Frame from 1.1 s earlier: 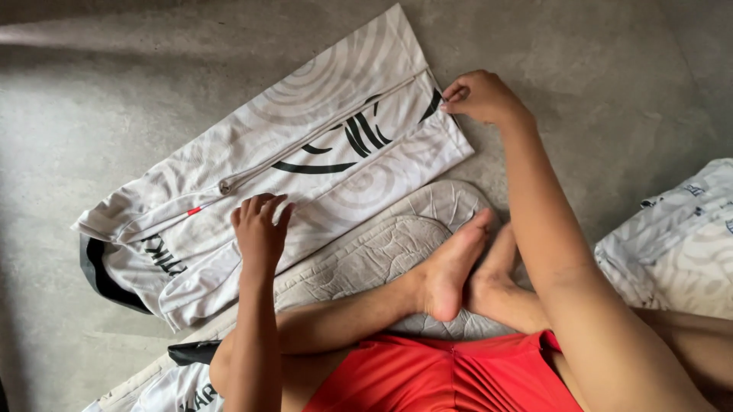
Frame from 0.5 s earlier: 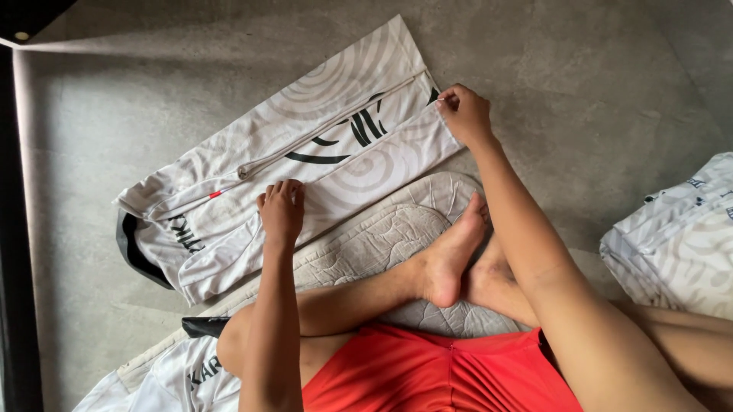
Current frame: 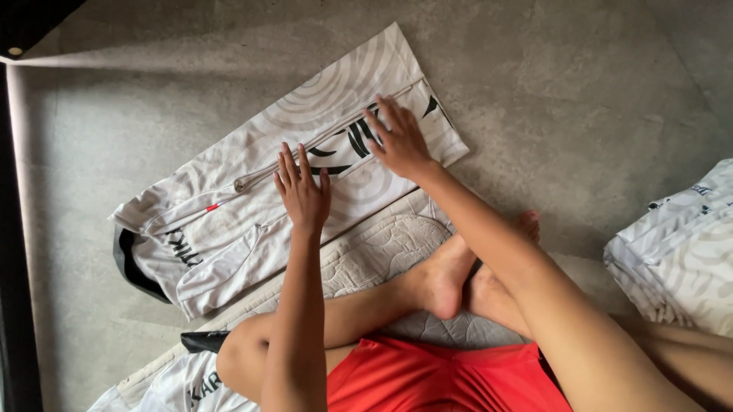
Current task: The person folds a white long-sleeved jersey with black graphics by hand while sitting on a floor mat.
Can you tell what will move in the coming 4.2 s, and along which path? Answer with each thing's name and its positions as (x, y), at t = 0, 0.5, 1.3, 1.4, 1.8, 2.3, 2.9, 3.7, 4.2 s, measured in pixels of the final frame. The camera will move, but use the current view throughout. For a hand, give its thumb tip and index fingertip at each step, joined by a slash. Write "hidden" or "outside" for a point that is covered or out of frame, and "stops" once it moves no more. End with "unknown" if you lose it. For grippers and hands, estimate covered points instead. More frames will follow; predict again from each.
white jersey with black graphics: (292, 181) (289, 171) (290, 167) (293, 168) (294, 166) (300, 165) (320, 148) stops
left hand: (323, 170)/(299, 144) (318, 168)/(301, 146) (325, 144)/(303, 129) (338, 151)/(313, 129) (338, 154)/(316, 132) (339, 148)/(314, 133) (404, 112)/(379, 88) stops
right hand: (371, 136)/(364, 108) (397, 106)/(387, 86) (376, 102)/(372, 81) (358, 126)/(352, 97) (383, 106)/(390, 68) (398, 97)/(404, 62) (428, 62)/(434, 47) (429, 103)/(429, 89) (422, 102)/(410, 65)

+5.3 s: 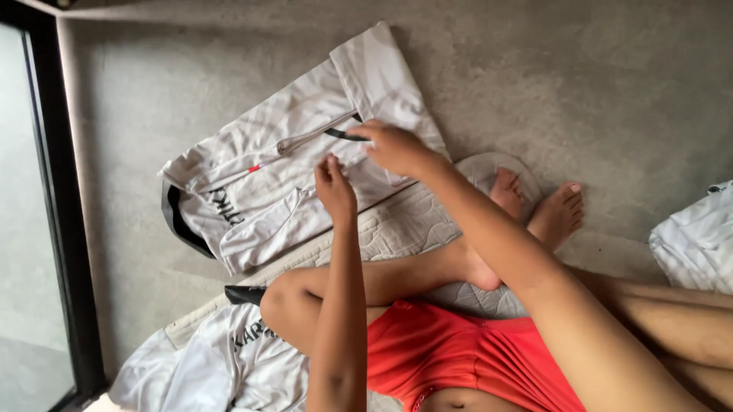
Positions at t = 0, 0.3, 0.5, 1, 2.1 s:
white jersey with black graphics: (315, 154) (303, 150) (303, 148) (301, 149) (310, 149)
left hand: (332, 159)/(334, 156) (393, 171)/(391, 186) (393, 167)/(386, 177) (385, 167)/(383, 182) (411, 189)/(399, 173)
right hand: (370, 148)/(352, 134) (393, 104)/(380, 95) (370, 68)/(350, 59) (330, 44)/(331, 51) (416, 131)/(430, 119)

